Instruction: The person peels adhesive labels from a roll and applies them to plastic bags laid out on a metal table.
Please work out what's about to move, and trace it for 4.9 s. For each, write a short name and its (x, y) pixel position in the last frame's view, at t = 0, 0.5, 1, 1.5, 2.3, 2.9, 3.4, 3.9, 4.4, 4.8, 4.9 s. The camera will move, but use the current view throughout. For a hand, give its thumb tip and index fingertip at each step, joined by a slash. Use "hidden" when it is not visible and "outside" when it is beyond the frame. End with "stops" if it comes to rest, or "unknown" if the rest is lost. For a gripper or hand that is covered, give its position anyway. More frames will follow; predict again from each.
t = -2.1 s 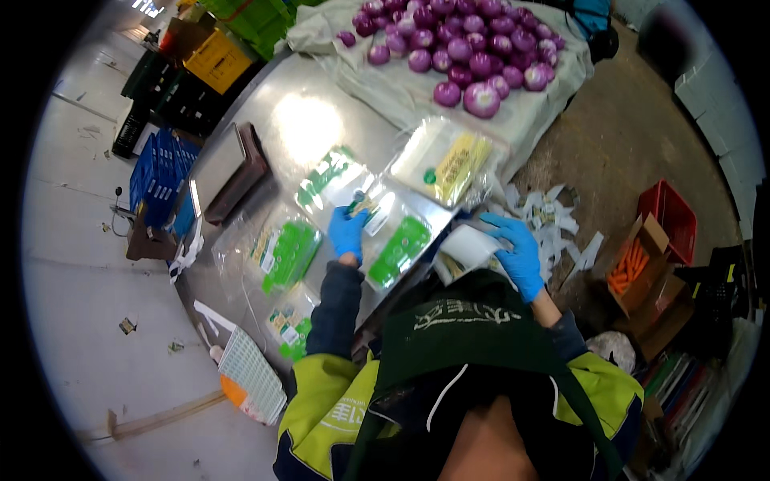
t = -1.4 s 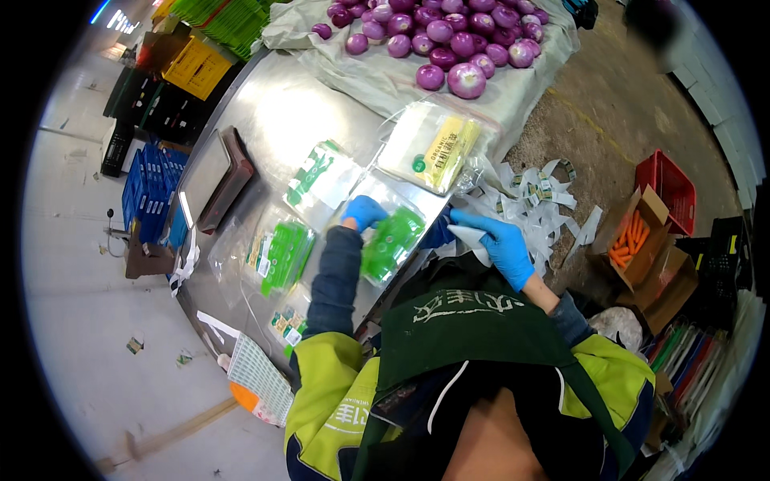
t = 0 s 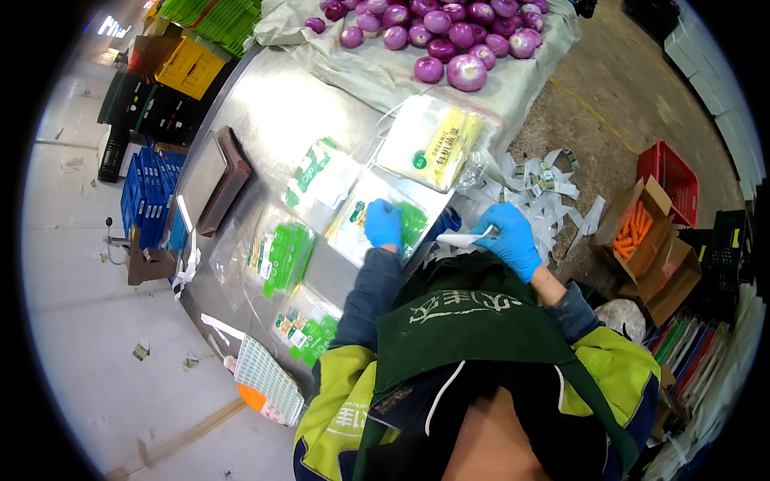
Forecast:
long white label backing strip: (463, 240) (475, 223) (483, 226) (464, 234) (472, 240) (473, 228) (470, 225) (469, 234) (488, 219) (478, 212) (478, 211)
printed adhesive label: hidden hidden (473, 236) (408, 219) (367, 216) hidden hidden hidden hidden hidden hidden
printed adhesive label: hidden hidden hidden hidden hidden (460, 242) (371, 216) (365, 212) hidden hidden hidden
printed adhesive label: hidden hidden hidden hidden hidden hidden hidden hidden (477, 231) (364, 203) (363, 214)
clear plastic bag with green print: (383, 225) (309, 180) (280, 255) (280, 255) (280, 255) hidden hidden hidden hidden hidden hidden
left hand: (402, 211)/(389, 208) (336, 172)/(334, 158) (469, 234)/(471, 227) (394, 217)/(394, 217) (396, 210)/(391, 212) (443, 236)/(446, 225) (372, 218)/(349, 215) (403, 210)/(395, 211) (415, 212)/(414, 194) (348, 201)/(346, 200) (355, 211)/(344, 210)
right hand: (482, 234)/(476, 219) (480, 220)/(472, 208) (494, 221)/(482, 194) (471, 241)/(481, 238) (478, 236)/(465, 223) (473, 230)/(477, 222) (480, 227)/(467, 215) (484, 233)/(472, 215) (487, 215)/(498, 210) (502, 211)/(511, 203) (495, 215)/(500, 204)

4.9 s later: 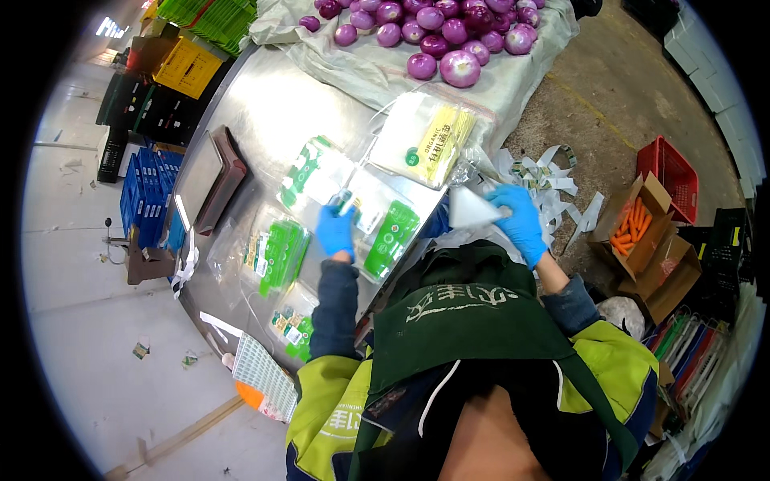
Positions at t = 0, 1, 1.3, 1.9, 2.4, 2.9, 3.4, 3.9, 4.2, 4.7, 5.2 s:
long white label backing strip: (472, 209) (479, 227) (484, 200) (476, 229) (464, 246) (468, 237) (464, 248) (464, 247) (465, 234) (483, 232) (452, 233)
printed adhesive label: hidden hidden (475, 215) (469, 234) (427, 240) (362, 217) (371, 224) hidden hidden hidden hidden
printed adhesive label: hidden hidden hidden hidden hidden hidden hidden hidden hidden (471, 233) (361, 209)
clear plastic bag with green print: hidden (375, 223) (375, 223) (375, 223) (375, 223) (375, 223) (380, 236) (273, 235) (275, 251) stops
left hand: (350, 209)/(339, 208) (384, 193)/(382, 165) (470, 225)/(475, 212) (456, 237)/(458, 218) (400, 234)/(401, 228) (379, 216)/(343, 206) (380, 206)/(379, 207) (312, 173)/(312, 172) (417, 202)/(416, 179) (469, 237)/(470, 226) (350, 206)/(345, 207)
right hand: (489, 213)/(494, 202) (492, 231)/(488, 218) (502, 206)/(500, 174) (475, 227)/(466, 201) (466, 243)/(469, 236) (479, 237)/(460, 222) (472, 253)/(467, 242) (475, 250)/(471, 240) (481, 237)/(473, 226) (488, 233)/(481, 216) (471, 225)/(462, 220)

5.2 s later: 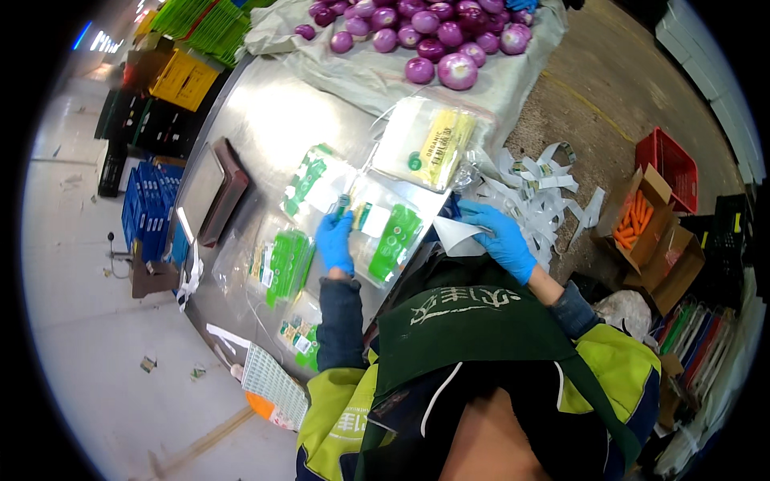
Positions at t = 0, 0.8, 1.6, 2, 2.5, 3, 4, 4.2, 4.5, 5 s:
long white label backing strip: (457, 236) (474, 246) (488, 237) (473, 225) (476, 252) (511, 241) (642, 361) (665, 335) (706, 216) (642, 134)
printed adhesive label: hidden hidden (468, 248) (367, 209) (369, 226) hidden hidden hidden hidden hidden
clear plastic bag with green print: (381, 233) (279, 246) (281, 265) (281, 265) (281, 265) hidden hidden hidden hidden hidden
clear plastic bag with green print: hidden (381, 236) (381, 236) (381, 236) (381, 236) (299, 213) (280, 264) stops
left hand: (353, 215)/(348, 215) (305, 189)/(302, 186) (469, 239)/(470, 230) (354, 213)/(353, 214) (409, 212)/(388, 208) (279, 175)/(273, 167) (418, 311)/(415, 305) (422, 314)/(419, 308) (265, 52)/(255, 36) (399, 326)/(399, 321)
right hand: (475, 227)/(466, 223) (497, 238)/(487, 230) (493, 237)/(482, 225) (493, 228)/(491, 219) (488, 248)/(471, 238) (522, 249)/(503, 228) (700, 347)/(700, 339) unknown

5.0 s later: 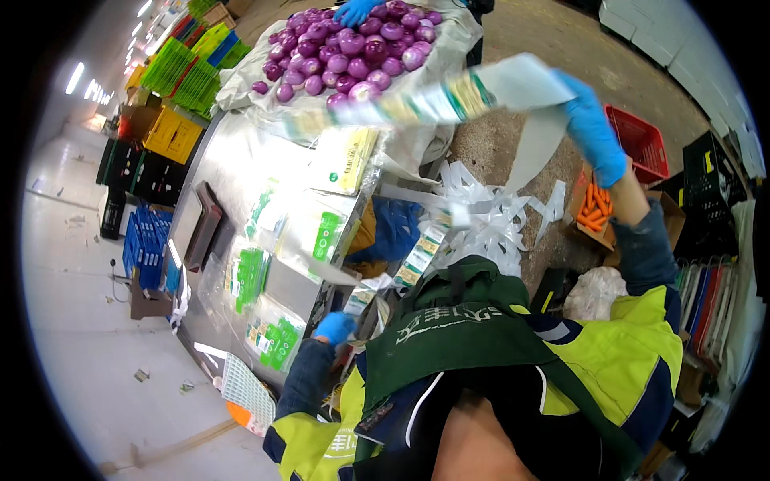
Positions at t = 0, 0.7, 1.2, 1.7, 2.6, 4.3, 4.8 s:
long white label backing strip: (505, 84) (354, 208) (327, 251) (354, 239) (359, 220) (365, 224) (366, 219)
printed adhesive label: hidden (353, 248) (328, 262) (306, 235) hidden hidden hidden
clear plastic bag with green print: (313, 231) (313, 231) (313, 231) (313, 231) (279, 235) hidden hidden
clear plastic bag with green print: hidden hidden hidden hidden (323, 243) (246, 253) (241, 271)
left hand: (346, 323)/(348, 321) (347, 233)/(350, 229) (331, 249)/(333, 236) (295, 245)/(293, 241) (291, 220)/(288, 220) (263, 198)/(259, 194) (357, 232)/(356, 223)
right hand: (549, 91)/(536, 72) (355, 180)/(333, 161) (333, 245)/(305, 234) (365, 234)/(370, 229) (363, 214)/(352, 212) (372, 217)/(358, 210) (376, 207)/(366, 205)

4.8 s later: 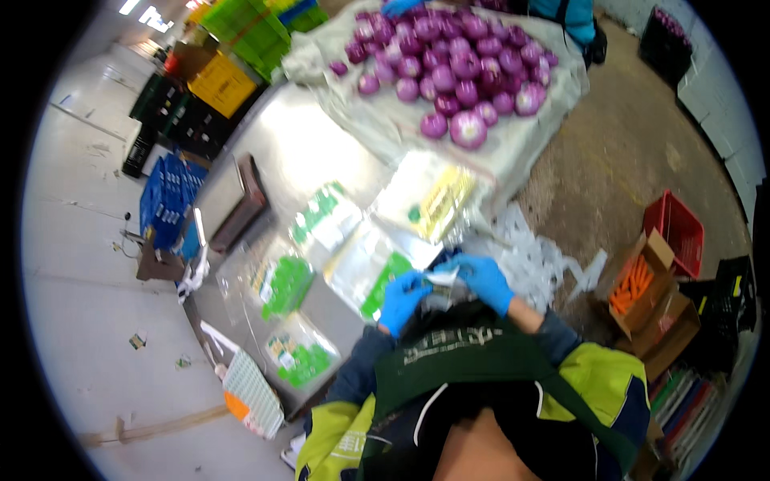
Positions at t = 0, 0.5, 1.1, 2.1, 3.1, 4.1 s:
long white label backing strip: (443, 279) (433, 278) (425, 278) (456, 270) (426, 286) (427, 304)
printed adhesive label: (440, 290) (421, 295) (364, 258) hidden hidden hidden
left hand: (429, 289)/(429, 278) (413, 285)/(414, 273) (345, 259)/(346, 257) (339, 214)/(330, 203) (383, 269)/(367, 256) (397, 257)/(384, 250)
right hand: (458, 272)/(448, 265) (433, 281)/(426, 257) (443, 278)/(444, 273) (463, 261)/(460, 260) (436, 279)/(433, 283) (434, 300)/(435, 300)

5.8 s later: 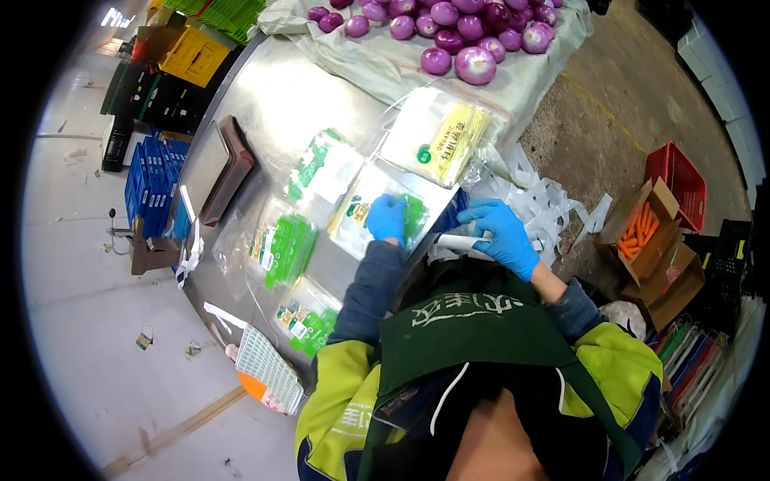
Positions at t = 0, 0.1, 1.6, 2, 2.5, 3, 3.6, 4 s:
long white label backing strip: (460, 243) (461, 239) (463, 245) (464, 234) (456, 222) (468, 251) (475, 227) (465, 224)
printed adhesive label: hidden hidden hidden (459, 249) (372, 206) (369, 211) hidden hidden
printed adhesive label: hidden hidden hidden hidden hidden hidden (468, 242) (381, 211)
clear plastic bag with green print: (383, 218) (383, 218) (388, 223) (282, 247) (282, 247) (282, 247) hidden hidden
left hand: (408, 203)/(395, 206) (405, 202)/(397, 209) (399, 206)/(392, 211) (394, 204)/(393, 188) (358, 206)/(351, 209) (407, 199)/(397, 199) (436, 227)/(437, 214) (352, 205)/(350, 204)
right hand: (481, 240)/(469, 229) (480, 232)/(465, 220) (484, 234)/(468, 223) (475, 230)/(477, 223) (484, 227)/(491, 216) (492, 238)/(479, 227) (482, 227)/(486, 217) (485, 223)/(491, 216)

